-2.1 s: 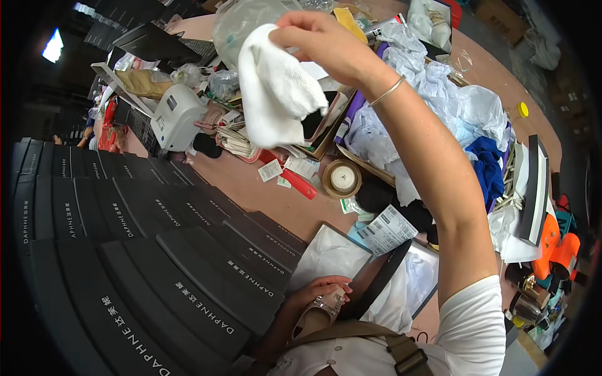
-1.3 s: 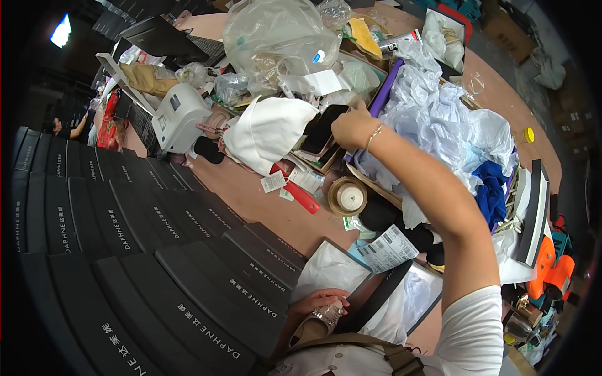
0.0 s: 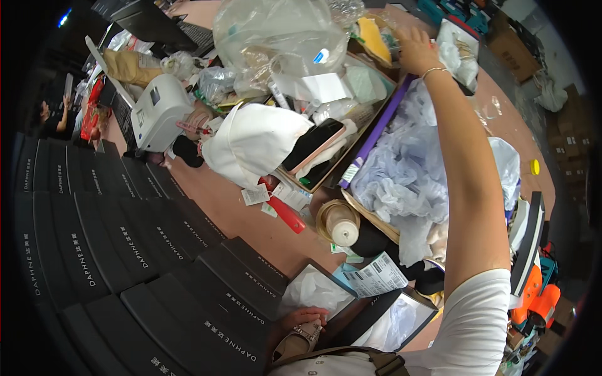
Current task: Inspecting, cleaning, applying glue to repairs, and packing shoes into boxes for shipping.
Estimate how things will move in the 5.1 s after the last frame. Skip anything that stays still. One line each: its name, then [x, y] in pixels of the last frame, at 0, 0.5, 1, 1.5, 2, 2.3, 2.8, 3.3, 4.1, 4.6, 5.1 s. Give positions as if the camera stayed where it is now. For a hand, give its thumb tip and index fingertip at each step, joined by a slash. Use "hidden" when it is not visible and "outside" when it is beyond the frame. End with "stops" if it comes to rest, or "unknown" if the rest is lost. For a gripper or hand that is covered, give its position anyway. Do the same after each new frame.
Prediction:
beige slingback shoe with jeweled buckle: [297, 342] [301, 341] [293, 346] outside outside outside outside outside stops
glue tube: [433, 46] [461, 43] [506, 43] [382, 361] [412, 368] [416, 366] [427, 373] outside outside stops
left hand: [315, 316]/[327, 313] [318, 314]/[332, 312] [313, 319]/[326, 320] [356, 360]/[367, 346] outside/[370, 372] [378, 375]/[369, 375] outside outside outside stops
right hand: [406, 49]/[400, 30] [406, 51]/[408, 40] [516, 35]/[495, 30] outside/[392, 371] [409, 375]/[403, 370] [419, 370]/[412, 366] outside/[419, 370] outside/[457, 374] outside outside outside

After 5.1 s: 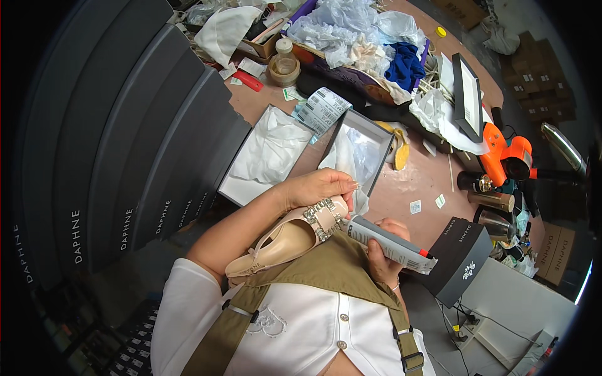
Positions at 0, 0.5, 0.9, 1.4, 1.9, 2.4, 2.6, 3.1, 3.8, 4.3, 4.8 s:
beige slingback shoe with jeweled buckle: [291, 238] [290, 238] [291, 237] [295, 235] [293, 236] [292, 237] [291, 233] [295, 242] [340, 263] [319, 258] [313, 251]
glue tube: [389, 244] [390, 245] [394, 217] [405, 204] [401, 205] [394, 214] [403, 213] [406, 219] [415, 301] [410, 256] [399, 241]
small white tube cap: hidden hidden [354, 186] [348, 181] [350, 181] [345, 174] [343, 172] [362, 192] hidden hidden [377, 224]
left hand: [356, 184]/[346, 200] [355, 186]/[346, 202] [353, 185]/[352, 200] [351, 184]/[351, 184] [354, 185]/[355, 182] [347, 177]/[348, 174] [342, 169]/[344, 168] [364, 195]/[365, 196] [404, 254]/[405, 259] [389, 230]/[393, 220] [378, 221]/[380, 219]
right hand: [366, 240]/[380, 228] [367, 241]/[380, 229] [398, 217]/[386, 212] [409, 202]/[397, 193] [397, 202]/[389, 194] [388, 207]/[382, 197] [413, 212]/[398, 204] [408, 221]/[398, 207] [421, 305]/[418, 291] [418, 256]/[411, 243] [407, 240]/[398, 229]

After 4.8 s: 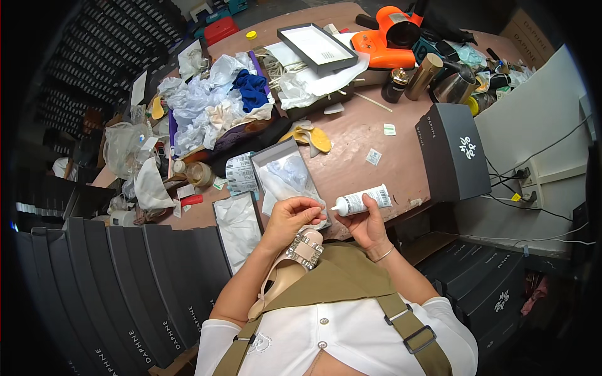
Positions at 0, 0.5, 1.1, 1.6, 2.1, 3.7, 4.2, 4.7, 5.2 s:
glue tube: [362, 201] [358, 200] [357, 200] [357, 200] hidden [360, 201] [358, 199] [353, 198] [381, 192]
small white tube cap: [320, 211] [319, 209] [317, 208] [317, 208] [317, 209] [319, 208] [312, 206] [318, 202] [339, 194]
left hand: [316, 209]/[320, 205] [316, 207]/[320, 203] [317, 206]/[319, 203] [317, 207]/[319, 203] [317, 207]/[319, 204] [316, 208]/[318, 204] [316, 208]/[318, 211] [305, 200]/[310, 202] [332, 209]/[334, 206]

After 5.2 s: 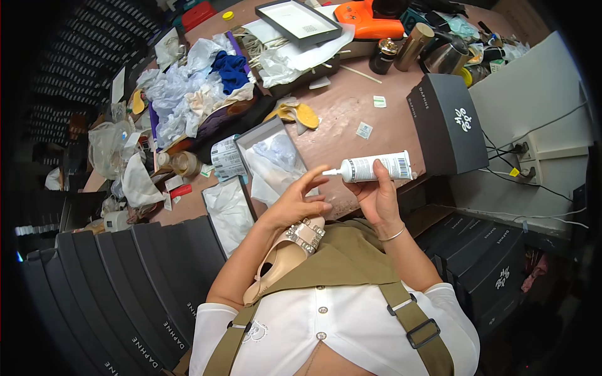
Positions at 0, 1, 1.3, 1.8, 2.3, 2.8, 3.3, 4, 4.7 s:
glue tube: [374, 168] [356, 215] [349, 226] [349, 231] [347, 232] [348, 199] [344, 181] stops
small white tube cap: [329, 173] hidden hidden hidden hidden [301, 189] [305, 187] [301, 191] [302, 193]
left hand: [323, 189]/[325, 186] [296, 182]/[304, 199] [298, 183]/[304, 202] [303, 184]/[307, 204] [301, 183]/[307, 204] [303, 186]/[308, 198] [310, 187]/[317, 187] [306, 188]/[313, 189] [305, 190]/[312, 191]
right hand: [379, 162]/[367, 159] [349, 220]/[352, 199] [338, 232]/[344, 211] [338, 237]/[342, 217] [337, 238]/[342, 217] [357, 188]/[347, 189] [354, 167]/[337, 171] [351, 171]/[335, 173] [352, 172]/[335, 174]

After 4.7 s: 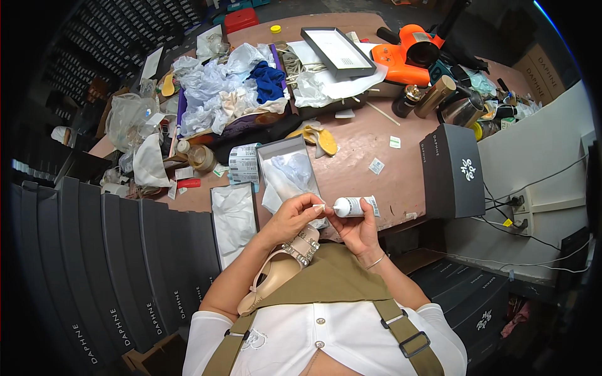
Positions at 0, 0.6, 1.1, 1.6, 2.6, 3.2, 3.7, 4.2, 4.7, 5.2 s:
beige slingback shoe with jeweled buckle: [280, 267] [280, 267] [280, 265] [268, 261] [231, 255] [288, 211] [285, 202] stops
glue tube: [356, 207] [366, 205] [346, 183] [267, 82] [261, 86] stops
small white tube cap: [319, 207] [318, 208] [312, 194] [265, 107] stops
left hand: [320, 207]/[325, 209] [322, 210]/[321, 211] [306, 196]/[308, 189] [266, 200]/[270, 209] [206, 207]/[231, 202] [237, 168]/[275, 154] [238, 162]/[282, 152] [249, 160]/[285, 151] stops
right hand: [363, 199]/[346, 199] [367, 199]/[356, 197] [348, 175]/[337, 178] [270, 85]/[278, 95] [331, 159]/[329, 157] [319, 178]/[315, 169] [286, 174]/[283, 159] [285, 173]/[281, 159] [284, 175]/[280, 160] [288, 171]/[283, 159]

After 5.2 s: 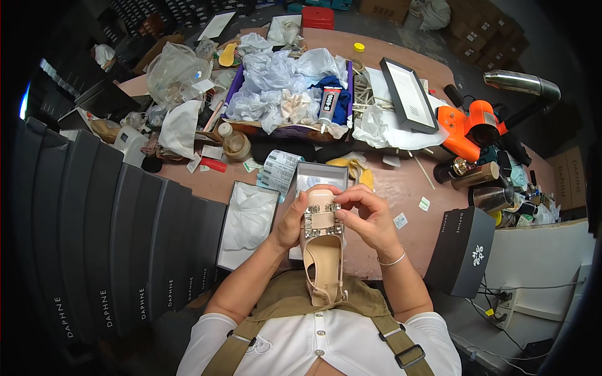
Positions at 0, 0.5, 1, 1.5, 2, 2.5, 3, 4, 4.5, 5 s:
beige slingback shoe with jeweled buckle: [323, 244] [326, 248] [327, 251] [325, 249] [325, 247] [326, 250] [311, 245] [263, 237] [256, 232] [247, 232]
white tissue shoe wrapping: [320, 182] [320, 182] [320, 182] [320, 182] [320, 182] [320, 182] [320, 182] [320, 182] [310, 217] [300, 284]
left hand: [302, 189]/[337, 191] [307, 197]/[338, 194] [311, 199]/[340, 197] [312, 195]/[340, 198] [302, 191]/[334, 194] [303, 192]/[333, 196] [277, 185]/[313, 187] [261, 216]/[259, 196] [256, 219]/[255, 211] [311, 246]/[318, 215]
right hand: [338, 214]/[337, 200] [339, 215]/[338, 209] [342, 211]/[340, 209] [340, 211]/[340, 206] [337, 211]/[338, 204] [334, 209]/[335, 207] [337, 263]/[329, 234] [332, 223]/[334, 209] [338, 187]/[336, 183] [346, 235]/[347, 232]

